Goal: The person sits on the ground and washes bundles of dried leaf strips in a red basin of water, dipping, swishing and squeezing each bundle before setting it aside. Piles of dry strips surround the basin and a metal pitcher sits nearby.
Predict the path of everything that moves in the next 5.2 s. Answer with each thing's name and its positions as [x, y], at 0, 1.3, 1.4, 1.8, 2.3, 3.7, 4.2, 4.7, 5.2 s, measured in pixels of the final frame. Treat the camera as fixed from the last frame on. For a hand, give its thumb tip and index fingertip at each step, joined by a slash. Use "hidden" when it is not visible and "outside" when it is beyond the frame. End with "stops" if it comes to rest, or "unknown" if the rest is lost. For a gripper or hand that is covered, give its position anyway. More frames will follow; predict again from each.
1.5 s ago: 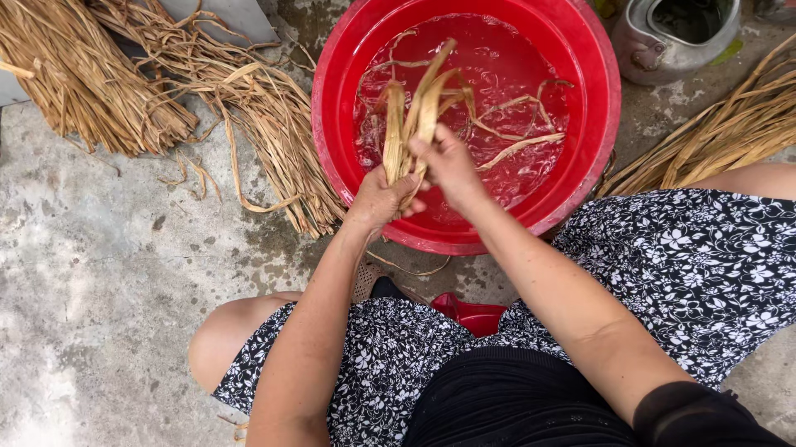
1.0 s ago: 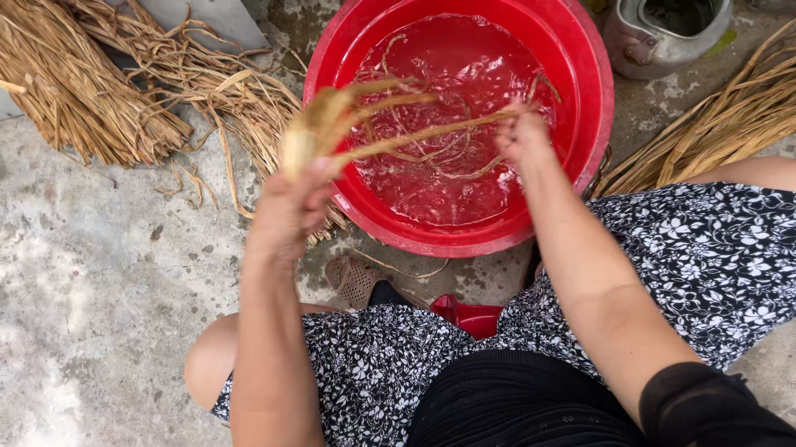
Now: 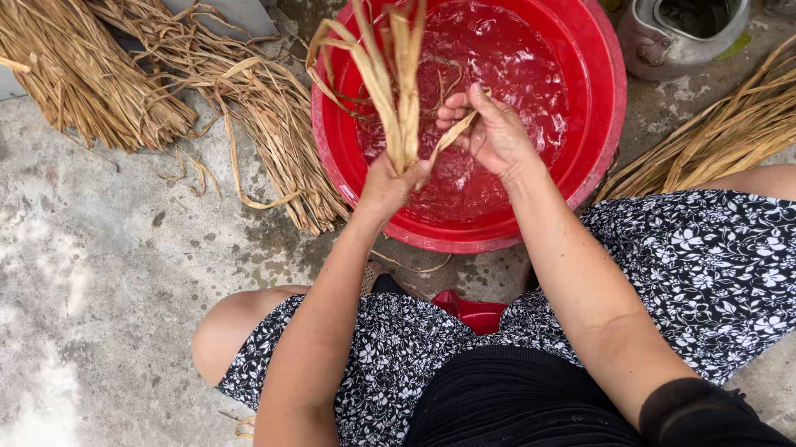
bundle of dried leaf strips: [396, 93] [407, 54] [429, 89] [483, 120] outside outside [532, 88] outside [436, 85]
left hand: [432, 162]/[420, 151] [405, 144]/[404, 160] [437, 169]/[437, 180] [463, 187]/[448, 212] outside/[249, 14] [345, 54]/[348, 101] [491, 194]/[468, 226] [157, 103]/[197, 131] [463, 192]/[456, 199]
right hand: [478, 86]/[456, 101] [414, 102]/[385, 123] [413, 113]/[405, 119] [496, 64]/[491, 67] outside outside/[583, 11] [509, 64]/[501, 73] [657, 51]/[623, 73] [466, 166]/[460, 156]

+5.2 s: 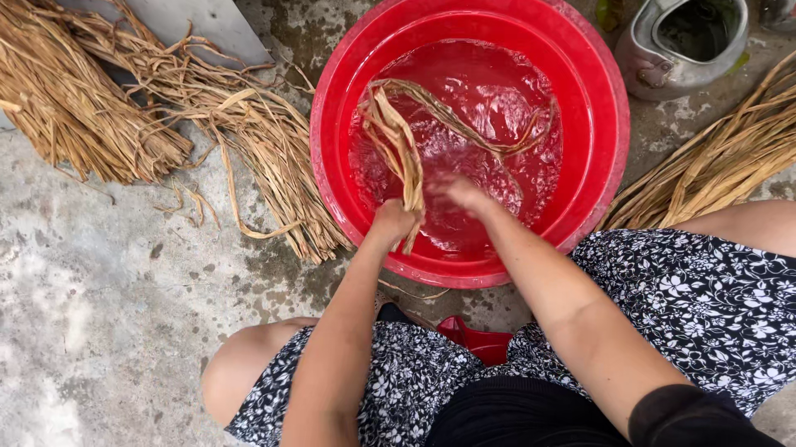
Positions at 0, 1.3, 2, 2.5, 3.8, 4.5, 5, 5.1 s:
bundle of dried leaf strips: [396, 124] [401, 128] [392, 110] [408, 128] [405, 135] [398, 122] [398, 102] [406, 97]
left hand: [424, 210]/[419, 215] [431, 168]/[455, 184] [380, 165]/[409, 170] [417, 193]/[424, 215] [434, 212]/[421, 223] [434, 191]/[429, 200] [428, 171]/[426, 163] [433, 169]/[433, 184]
right hand: [425, 188]/[422, 178] [443, 173]/[436, 167] [388, 193]/[396, 166] [455, 177]/[445, 191] [439, 196]/[438, 202] [444, 191]/[455, 196] [436, 163]/[439, 160] [416, 154]/[413, 164]

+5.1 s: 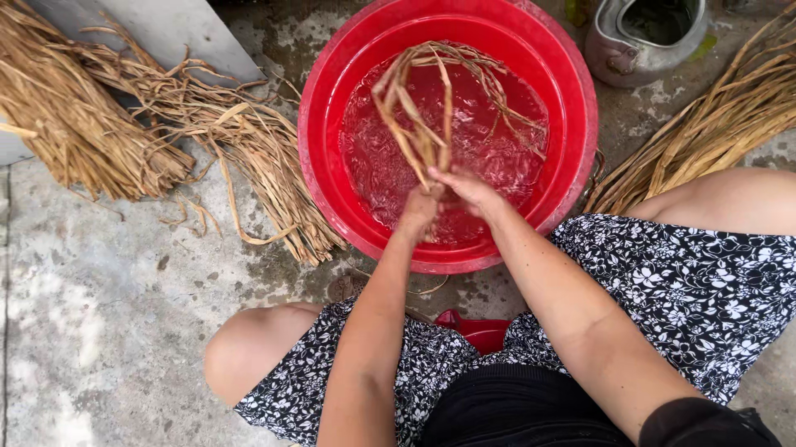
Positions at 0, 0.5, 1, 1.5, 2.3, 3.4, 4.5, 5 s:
bundle of dried leaf strips: [410, 109] [465, 173] [436, 136] [425, 152] [477, 156] [428, 121] [458, 95] [509, 39]
left hand: [444, 180]/[445, 195] [418, 233]/[411, 255] [439, 208]/[437, 232] [316, 200]/[334, 214] [426, 225]/[427, 244] [436, 194]/[423, 180] [410, 82]/[406, 75] [388, 75]/[387, 70]
right hand: [425, 165]/[423, 176] [492, 117]/[479, 122] [407, 159]/[404, 155] [570, 77]/[553, 81] [494, 103]/[480, 99] [502, 144]/[501, 146] [534, 112]/[540, 106] unknown

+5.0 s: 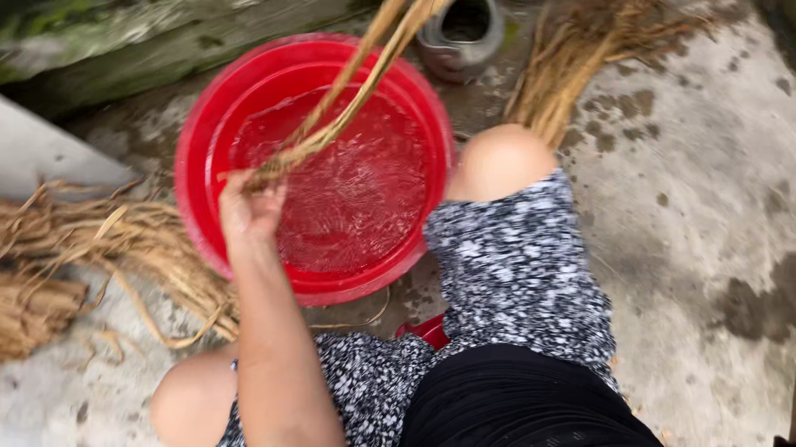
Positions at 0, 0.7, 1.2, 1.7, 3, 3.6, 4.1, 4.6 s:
bundle of dried leaf strips: [348, 106] [549, 104] [517, 142] hidden hidden hidden hidden hidden
bundle of dried leaf strips: hidden hidden hidden hidden hidden [232, 261] [145, 274] [35, 326]
left hand: [250, 169]/[248, 164] [214, 211]/[216, 197] [220, 221]/[221, 208] [195, 238]/[196, 225] [283, 251]/[233, 262] [263, 272]/[231, 279] [176, 284]/[162, 284] [19, 312]/[5, 305]

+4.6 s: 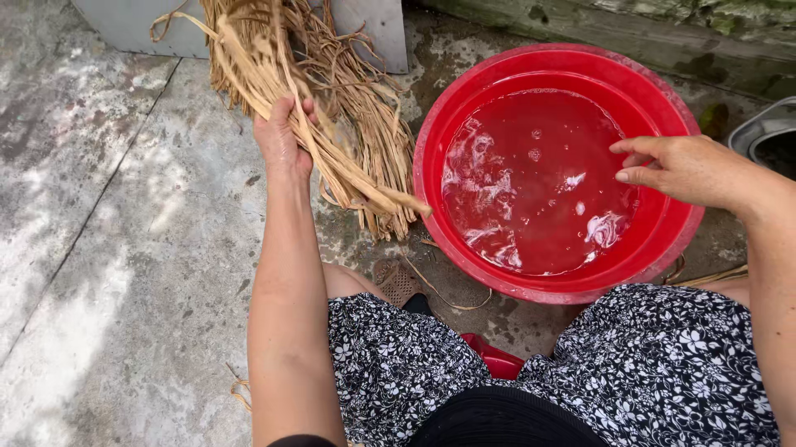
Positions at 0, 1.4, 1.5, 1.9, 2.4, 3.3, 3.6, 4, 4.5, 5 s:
bundle of dried leaf strips: [292, 112] [541, 156] [541, 156] [543, 153] [482, 171] [503, 172] [519, 172] [497, 164] [573, 180] [660, 133]
left hand: [296, 96]/[292, 86] [470, 179]/[460, 153] [470, 177]/[461, 151] [453, 185]/[449, 155] [445, 223]/[445, 194] [464, 291]/[466, 274] [458, 247]/[457, 224] [496, 258]/[520, 212] [514, 206]/[523, 186] [441, 152]/[446, 152]
right hand: [620, 176]/[620, 148] [647, 205]/[647, 176] [631, 206]/[630, 183] [541, 217]/[592, 201] [486, 238]/[494, 231] [493, 233]/[488, 234] [530, 250]/[532, 249] [513, 252]/[514, 247] [727, 189]/[716, 149] outside

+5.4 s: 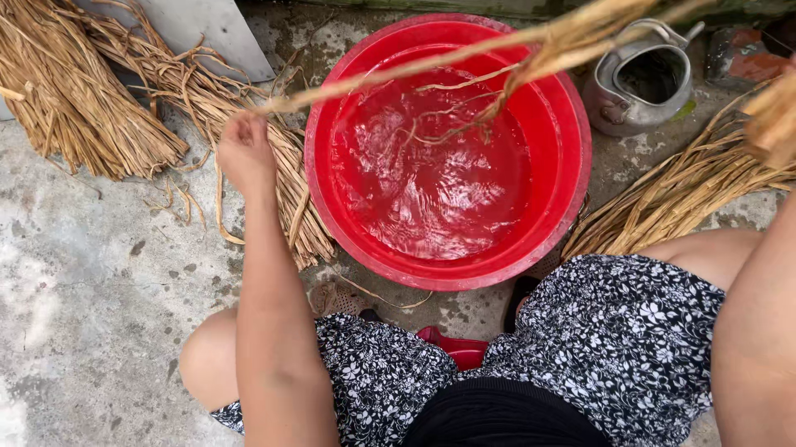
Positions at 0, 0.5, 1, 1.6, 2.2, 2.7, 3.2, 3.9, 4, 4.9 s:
bundle of dried leaf strips: [553, 52] [446, 139] [420, 143] [429, 137] [433, 127] [433, 127] [433, 127] [433, 127] [433, 127] [407, 138]
single dried leaf strip: hidden hidden hidden [454, 133] [428, 135] [435, 183] [438, 121] [387, 170] [376, 143] [347, 125]
left hand: [265, 117]/[253, 108] [359, 160]/[344, 118] [382, 207]/[372, 173] [412, 202]/[402, 185] [418, 185]/[423, 202] [375, 219]/[375, 243] [387, 198]/[392, 199] [272, 178]/[288, 192] [251, 170]/[269, 179] [363, 179]/[376, 179]
right hand: [737, 54]/[737, 32] [473, 185]/[481, 162] [426, 215]/[438, 215] [457, 152]/[457, 173] [427, 148]/[412, 165] [518, 121]/[501, 131] [385, 175]/[371, 188] [520, 141]/[498, 149] [533, 133]/[504, 142] [441, 164]/[440, 168]

